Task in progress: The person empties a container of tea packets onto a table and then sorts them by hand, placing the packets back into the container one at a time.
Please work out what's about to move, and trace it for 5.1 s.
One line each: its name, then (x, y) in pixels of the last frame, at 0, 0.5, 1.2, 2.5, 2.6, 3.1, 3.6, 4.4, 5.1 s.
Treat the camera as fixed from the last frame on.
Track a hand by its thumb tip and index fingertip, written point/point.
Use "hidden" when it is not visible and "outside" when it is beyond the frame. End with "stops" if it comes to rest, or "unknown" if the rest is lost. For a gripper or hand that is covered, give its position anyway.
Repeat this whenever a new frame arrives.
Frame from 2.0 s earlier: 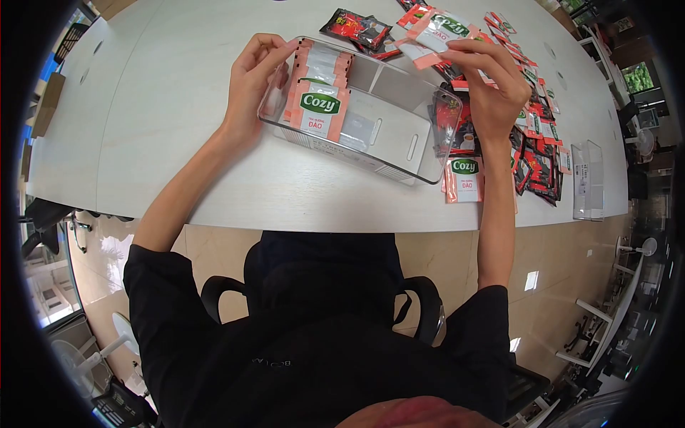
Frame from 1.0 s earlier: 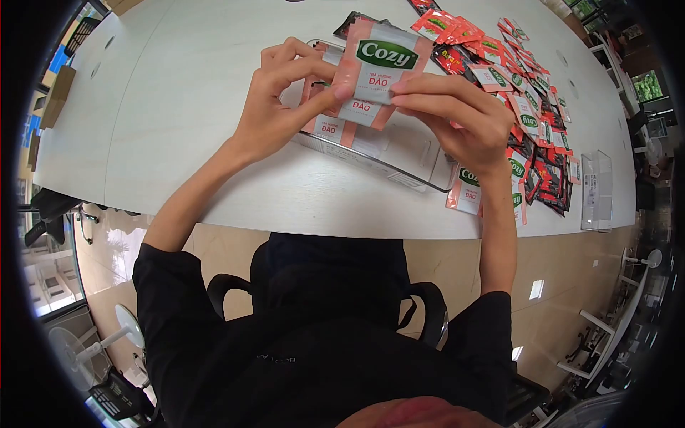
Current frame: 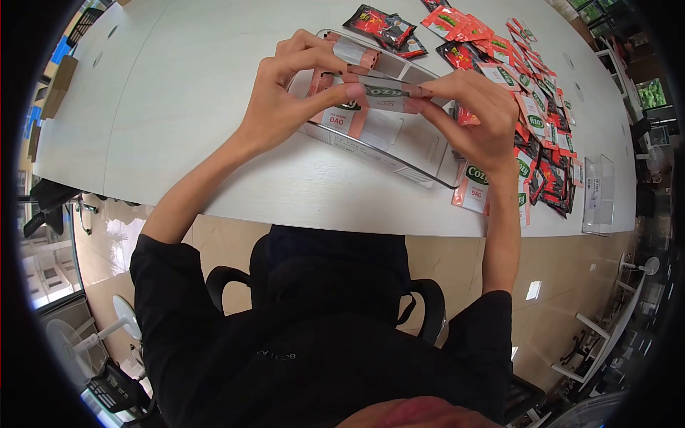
clear plastic container: (382, 118) (385, 123) (383, 113) (381, 109) (385, 105) (375, 79) (375, 81) (387, 52) (387, 52)
pair of pink Cozy tea packets: (385, 92) (382, 97) (347, 107) (339, 117) stops
pink Cozy tea packet: hidden hidden hidden hidden hidden hidden (522, 82) (517, 53) (444, 54)
left hand: (352, 97)/(353, 78) (352, 93)/(352, 72) (320, 90)/(318, 74) (351, 87)/(335, 34) (347, 75)/(329, 29) (330, 54)/(307, 14) (324, 51)/(303, 19) (308, 10)/outside (362, 49)/(349, 20)
right hand: (417, 103)/(422, 88) (414, 102)/(410, 78) (416, 101)/(403, 84) (439, 78)/(429, 67) (450, 68)/(442, 54) (521, 73)/(541, 65) (511, 82)/(527, 70) (524, 67)/(527, 58) (463, 62)/(469, 47)

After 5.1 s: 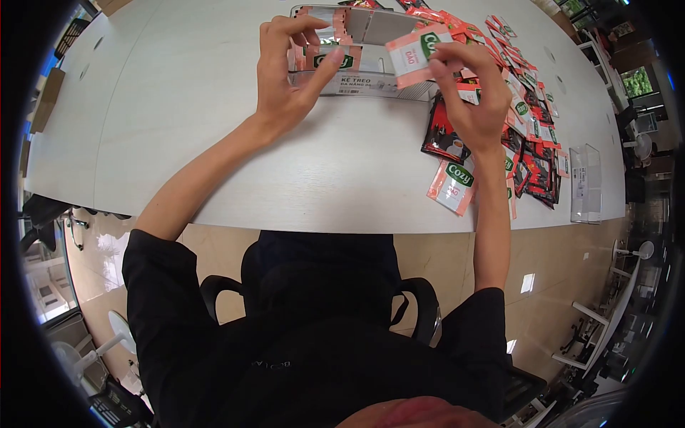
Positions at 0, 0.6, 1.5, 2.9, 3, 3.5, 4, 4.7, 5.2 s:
pink Cozy tea packet: (421, 55) (365, 46) (340, 68) stops
pink Cozy tea packet: (476, 69) (476, 69) (476, 69) (476, 69) (476, 69) (458, 47) (469, 30) (352, 63) (343, 50)
left hand: (340, 54)/(326, 26) (336, 50)/(331, 44) (329, 53)/(321, 43) (323, 41)/(309, 29) (322, 41)/(310, 28) (324, 40)/(310, 29) (322, 39)/(308, 26) (322, 43)/(310, 38) (316, 41)/(305, 36)
right hand: (439, 61)/(445, 46) (401, 83)/(420, 45) (380, 95)/(368, 65) (468, 69)/(469, 62) (469, 67)/(469, 62) (454, 63)/(466, 44) (479, 52)/(479, 28) (391, 95)/(386, 41) (393, 97)/(380, 57)

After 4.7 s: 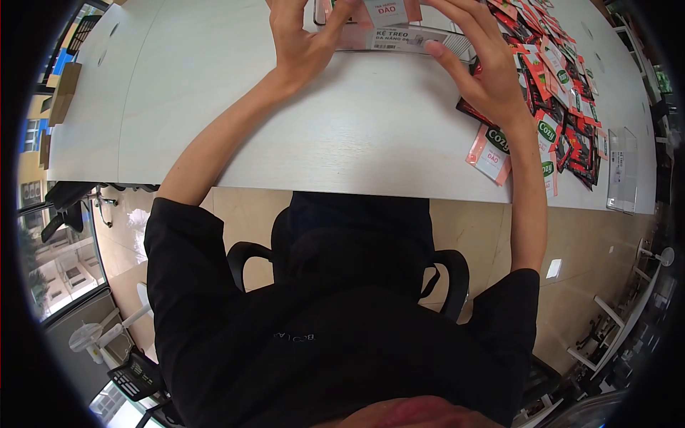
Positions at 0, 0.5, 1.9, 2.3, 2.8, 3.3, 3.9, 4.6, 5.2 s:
clear plastic container: (396, 30) (396, 30) (396, 30) (396, 30) (396, 30) (396, 30) (396, 30) (396, 30) (406, 11)
pink Cozy tea packet: (387, 10) outside (349, 24) stops
pink Cozy tea packet: hidden hidden hidden (547, 50) (485, 12) (426, 48) (396, 2) (391, 22) (379, 19)
left hand: outside outside outside outside (372, 16)/outside (397, 57)/outside (371, 14)/outside (371, 7)/outside outside
right hand: (431, 48)/outside (434, 49)/(417, 7) (517, 13)/outside (545, 58)/(562, 44) (510, 30)/(517, 12) (446, 62)/(453, 46) (445, 45)/(468, 3) (433, 50)/(426, 11) (417, 61)/(409, 25)

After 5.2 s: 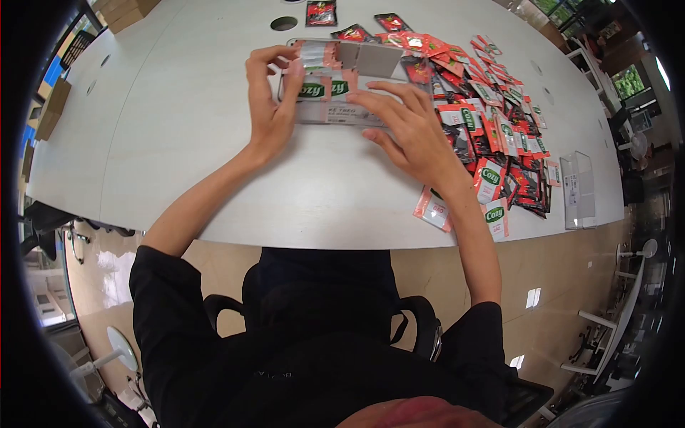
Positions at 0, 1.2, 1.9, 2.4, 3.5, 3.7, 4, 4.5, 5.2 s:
pink Cozy tea packet: (336, 91) (349, 98) stops
pink Cozy tea packet: (496, 219) (496, 219) (496, 219) (496, 219) (496, 219) (496, 219) (496, 219) (496, 219) (494, 205)
left hand: (302, 69)/(292, 52) (281, 61)/(283, 60) stops
right hand: (365, 131)/(359, 99) (378, 122)/(375, 95) (374, 128)/(370, 101) (388, 113)/(388, 99) (470, 87)/(486, 76) (488, 106)/(511, 94) (469, 105)/(492, 92) (512, 64)/(517, 63) (504, 204)/(520, 188)

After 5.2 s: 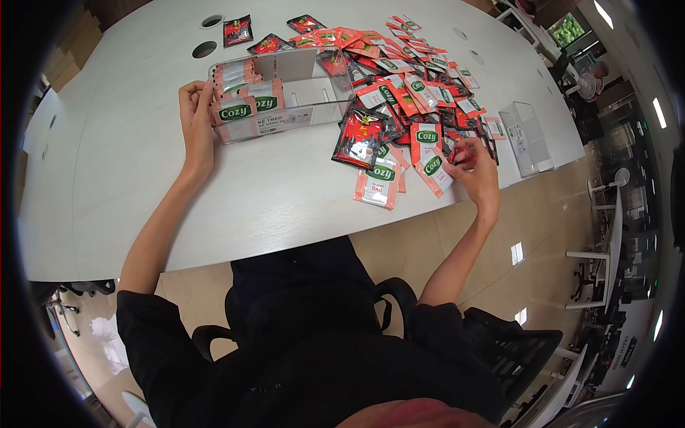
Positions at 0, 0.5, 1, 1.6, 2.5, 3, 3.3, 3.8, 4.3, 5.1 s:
pink Cozy tea packet: (435, 171) (457, 78) (441, 54) (415, 56) (399, 57) (403, 50) (418, 43) (424, 41) (422, 43) (428, 40)
right hand: (446, 168)/(459, 149) (466, 82)/(472, 68) (440, 59)/(456, 46) (411, 69)/(414, 55) (398, 76)/(406, 66) (409, 60)/(409, 63) (419, 58)/(419, 59) (424, 58)/(423, 61) stops

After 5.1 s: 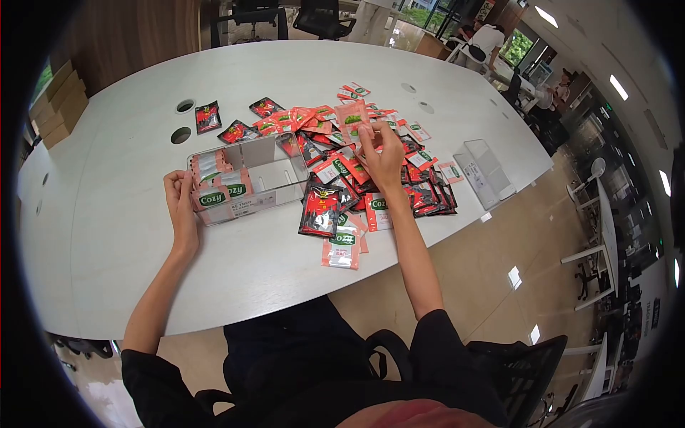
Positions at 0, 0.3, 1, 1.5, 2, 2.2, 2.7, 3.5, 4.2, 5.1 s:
pink Cozy tea packet: (353, 120) (346, 130) (350, 126) (350, 129) (338, 137) (345, 153) (350, 149) (357, 142) (357, 141) (343, 134)
right hand: (361, 130)/(367, 131) (361, 133)/(361, 128) (363, 131)/(364, 127) (364, 131)/(365, 131) (354, 134)/(353, 134) (351, 137)/(354, 136) (353, 141)/(348, 136) (359, 134)/(360, 126) (362, 133)/(359, 121) (357, 141)/(348, 129)

